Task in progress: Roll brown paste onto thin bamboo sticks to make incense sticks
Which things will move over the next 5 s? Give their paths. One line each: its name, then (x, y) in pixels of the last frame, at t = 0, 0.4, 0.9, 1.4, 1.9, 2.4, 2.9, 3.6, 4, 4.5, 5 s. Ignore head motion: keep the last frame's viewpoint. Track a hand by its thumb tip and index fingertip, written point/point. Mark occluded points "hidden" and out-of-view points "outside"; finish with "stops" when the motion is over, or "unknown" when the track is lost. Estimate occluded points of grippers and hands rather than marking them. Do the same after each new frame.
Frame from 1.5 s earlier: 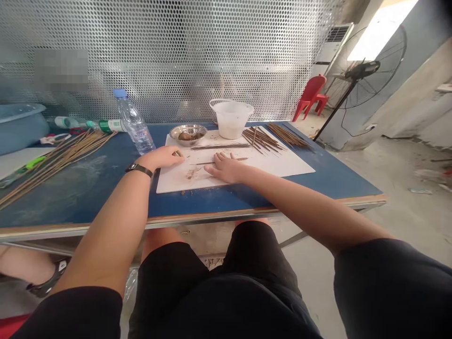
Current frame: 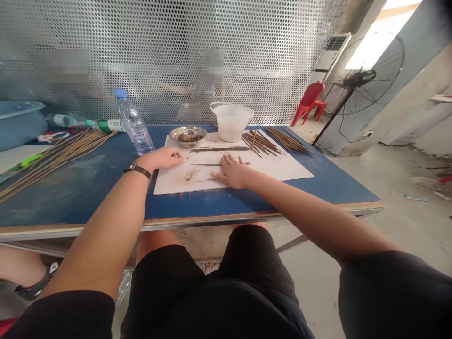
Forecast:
paste-coated bamboo incense stick: (221, 164) (223, 170) (224, 171) (224, 164) (226, 172) (225, 169) (227, 164) (227, 165) (230, 173) (229, 165) (230, 169)
right hand: (210, 172)/(221, 159) (211, 186)/(222, 168) (215, 186)/(223, 170) (212, 168)/(222, 157) (219, 191)/(227, 172) (218, 181)/(226, 165) (217, 166)/(231, 156) (213, 169)/(225, 157) (218, 196)/(227, 173) (218, 169)/(229, 156) (220, 178)/(231, 164)

